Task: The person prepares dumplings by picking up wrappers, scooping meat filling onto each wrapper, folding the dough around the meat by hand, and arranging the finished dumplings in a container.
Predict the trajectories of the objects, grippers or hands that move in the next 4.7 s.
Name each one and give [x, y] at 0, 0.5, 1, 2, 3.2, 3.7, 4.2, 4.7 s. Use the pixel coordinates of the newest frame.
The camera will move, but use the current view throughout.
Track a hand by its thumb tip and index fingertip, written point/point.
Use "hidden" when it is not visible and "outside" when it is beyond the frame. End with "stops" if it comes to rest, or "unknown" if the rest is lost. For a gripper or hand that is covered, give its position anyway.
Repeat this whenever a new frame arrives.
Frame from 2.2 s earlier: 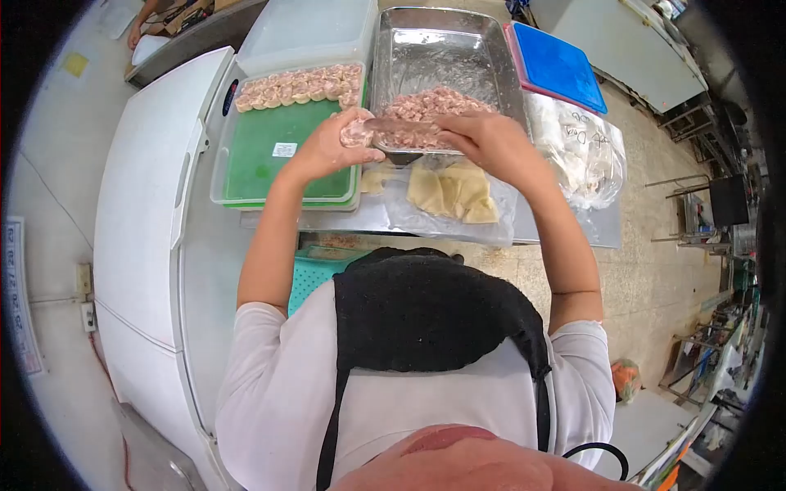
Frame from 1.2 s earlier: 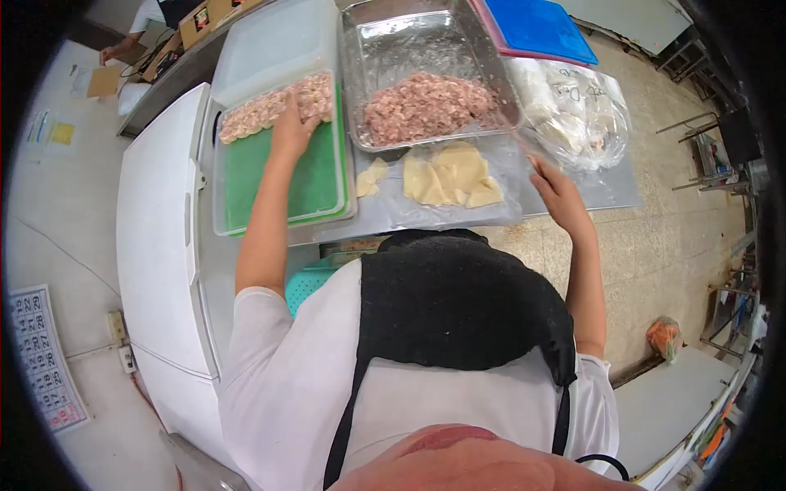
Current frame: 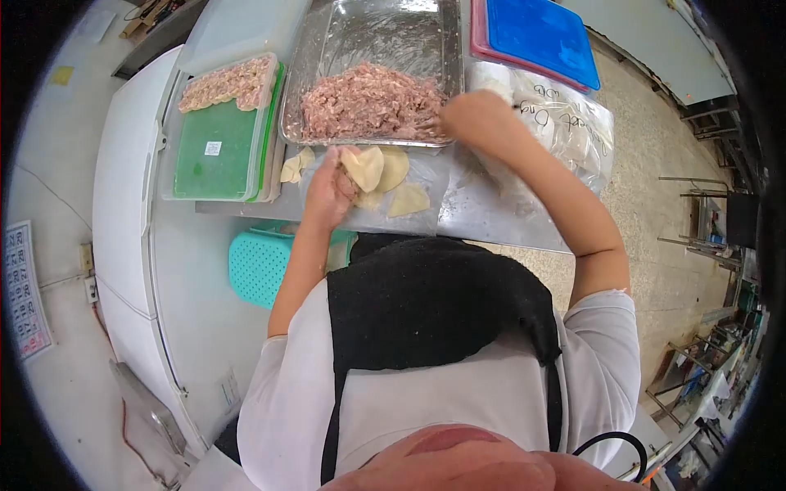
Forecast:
metal spreading knife: [436, 120] [396, 124] [385, 116] [361, 100] [387, 93] [257, 161] [196, 184] [374, 158]
dumpling wrapper: [364, 167] [301, 158] [223, 141] [312, 94] [327, 102] [244, 153] [192, 173] [215, 115]
left hand: [342, 150]/[357, 148] [304, 149]/[307, 135] [200, 131]/[220, 108] [260, 81]/[316, 67] [344, 112]/[339, 92] [253, 177]/[252, 149] [201, 191]/[197, 160] [221, 122]/[210, 99]
right hand: [453, 121]/[459, 121] [407, 124]/[419, 128] [334, 123]/[343, 119] [382, 109]/[387, 96] [421, 108]/[416, 96] [285, 168]/[289, 149] [215, 197]/[224, 176] [384, 192]/[393, 182]

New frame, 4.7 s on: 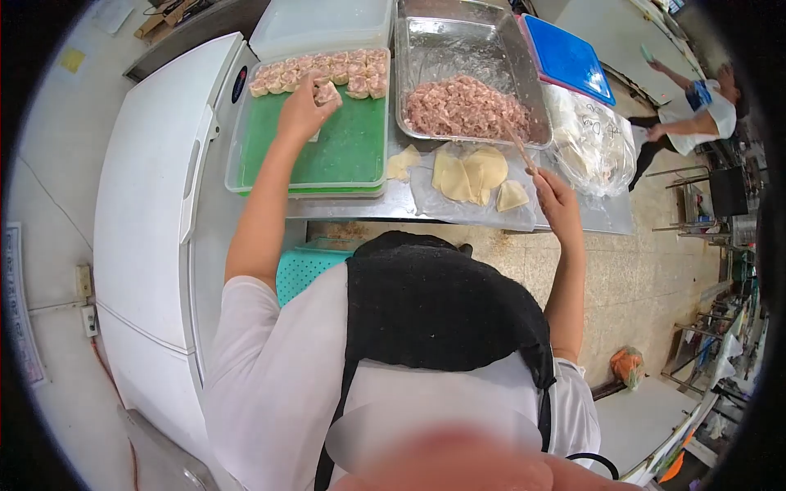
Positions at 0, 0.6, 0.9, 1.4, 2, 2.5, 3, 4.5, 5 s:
metal spreading knife: [521, 149] [554, 121] [533, 128] [536, 133] [502, 108] [476, 88] [523, 74] [500, 94] [418, 113]
dumpling wrapper: [324, 93] [340, 88] stops
dumpling wrapper: hidden [506, 159] [500, 163] [483, 141] [420, 91] [437, 84] [486, 59] [454, 94] [380, 108]
left hand: [338, 100]/[320, 75] [429, 104]/[416, 79] [502, 166]/[498, 149] [481, 142]/[471, 131] [406, 85]/[404, 80] [393, 60]/[429, 63] [488, 54]/[477, 43] [469, 107]/[456, 78] [406, 130]/[394, 93]
right hand: [537, 175]/[532, 170] [565, 114]/[577, 122] [547, 133]/[547, 135] [542, 134]/[548, 132] [513, 108]/[510, 114] [507, 108]/[505, 98] [553, 94]/[542, 85] [530, 112]/[522, 99] [456, 133]/[451, 113]

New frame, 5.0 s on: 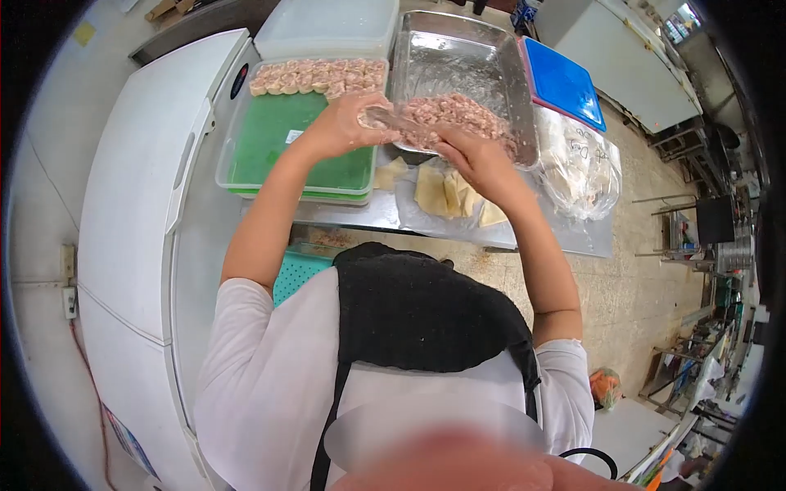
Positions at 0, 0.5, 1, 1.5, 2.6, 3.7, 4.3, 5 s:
metal spreading knife: [409, 126] [522, 163] [519, 169] [517, 124] [492, 148] [452, 147] [486, 135] [476, 127]
dumpling wrapper: [373, 118] [303, 95] [321, 95] stops
dumpling wrapper: hidden hidden [440, 186] [452, 188] [448, 171] [414, 185] [443, 126] [437, 115]
left hand: [396, 141]/[388, 105] [311, 108]/[301, 81] [331, 102]/[324, 70] [481, 183]/[478, 171] [445, 153]/[449, 146] [421, 183]/[426, 181] [416, 91]/[444, 88] [414, 83]/[450, 91]
right hand: [444, 148]/[441, 128] [528, 195]/[523, 186] [537, 184]/[529, 189] [528, 126]/[530, 129] [506, 148]/[508, 153] [462, 142]/[471, 148] [497, 134]/[494, 128] [500, 143]/[496, 135]

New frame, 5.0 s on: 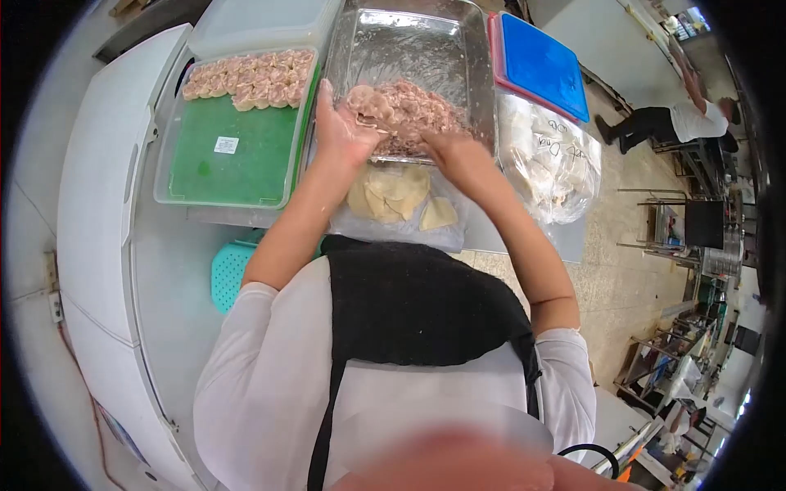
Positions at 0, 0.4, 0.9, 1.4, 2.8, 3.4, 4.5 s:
metal spreading knife: [403, 128] [428, 113] [456, 136] [479, 136] [461, 183] [448, 166] [475, 149]
dumpling wrapper: [366, 110] [368, 108] [417, 124] [400, 114] [216, 105] hidden [228, 100]
left hand: [329, 81]/[377, 84] [352, 78]/[364, 77] [445, 152]/[447, 116] [422, 133]/[404, 98] [223, 112]/[210, 83] [246, 112]/[242, 86] [373, 177]/[370, 176]
right hand: [430, 147]/[428, 136] [460, 132]/[460, 122] [491, 154]/[480, 138] [495, 138]/[491, 130] [466, 222]/[463, 211] [475, 173]/[478, 183] [492, 143]/[495, 145]

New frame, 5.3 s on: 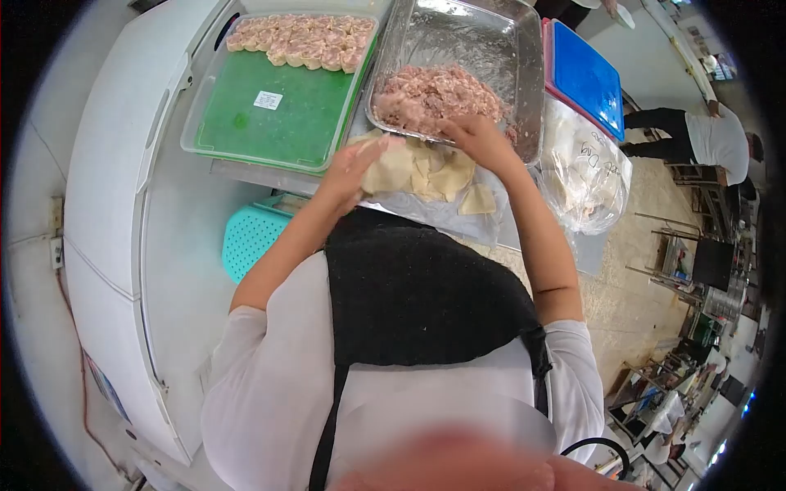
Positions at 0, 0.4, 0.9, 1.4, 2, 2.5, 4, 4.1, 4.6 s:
metal spreading knife: [437, 126] [446, 107] [439, 109] [513, 141] [495, 110] [509, 119] [513, 147] [536, 138] [514, 154]
dumpling wrapper: [384, 166] [418, 90] [401, 94] [457, 104] [448, 102] [460, 107] [259, 51] stops
left hand: [385, 138]/[398, 140] [366, 51]/[414, 56] [359, 47]/[407, 57] [480, 127]/[491, 89] [477, 115]/[455, 91] [479, 132]/[476, 101] [284, 65]/[278, 31] [367, 90]/[366, 56] [489, 198]/[489, 190]
right hand: [442, 124]/[447, 126] [463, 124]/[464, 116] [469, 136]/[471, 119] [541, 149]/[528, 141] [521, 123]/[517, 117] [536, 148]/[528, 131] [533, 158]/[544, 166] [551, 137]/[567, 150] [533, 157]/[535, 158]

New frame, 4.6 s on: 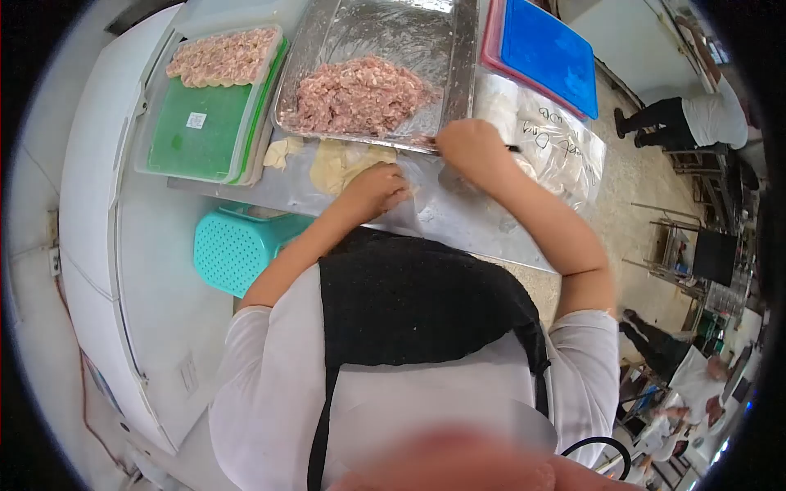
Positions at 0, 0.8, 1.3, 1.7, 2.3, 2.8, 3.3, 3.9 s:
metal spreading knife: [426, 141] [446, 76] [407, 135] [389, 136] [338, 120] [370, 96] [371, 94] [346, 92]
dumpling wrapper: [400, 193] [316, 139] [274, 120] [230, 109] [246, 141] [331, 82] [321, 92] [296, 87]
left hand: [404, 193]/[405, 184] [308, 135]/[313, 119] [263, 117]/[272, 106] [218, 113]/[227, 99] [223, 123]/[249, 112] [283, 67]/[321, 52] [291, 70]/[312, 64] [267, 48]/[307, 46]
right hand: [449, 142]/[454, 143] [463, 82]/[466, 84] [430, 130]/[438, 136] [407, 136]/[417, 141] [345, 118]/[361, 124] [378, 93]/[380, 99] [397, 101]/[398, 97] [377, 106]/[381, 96]

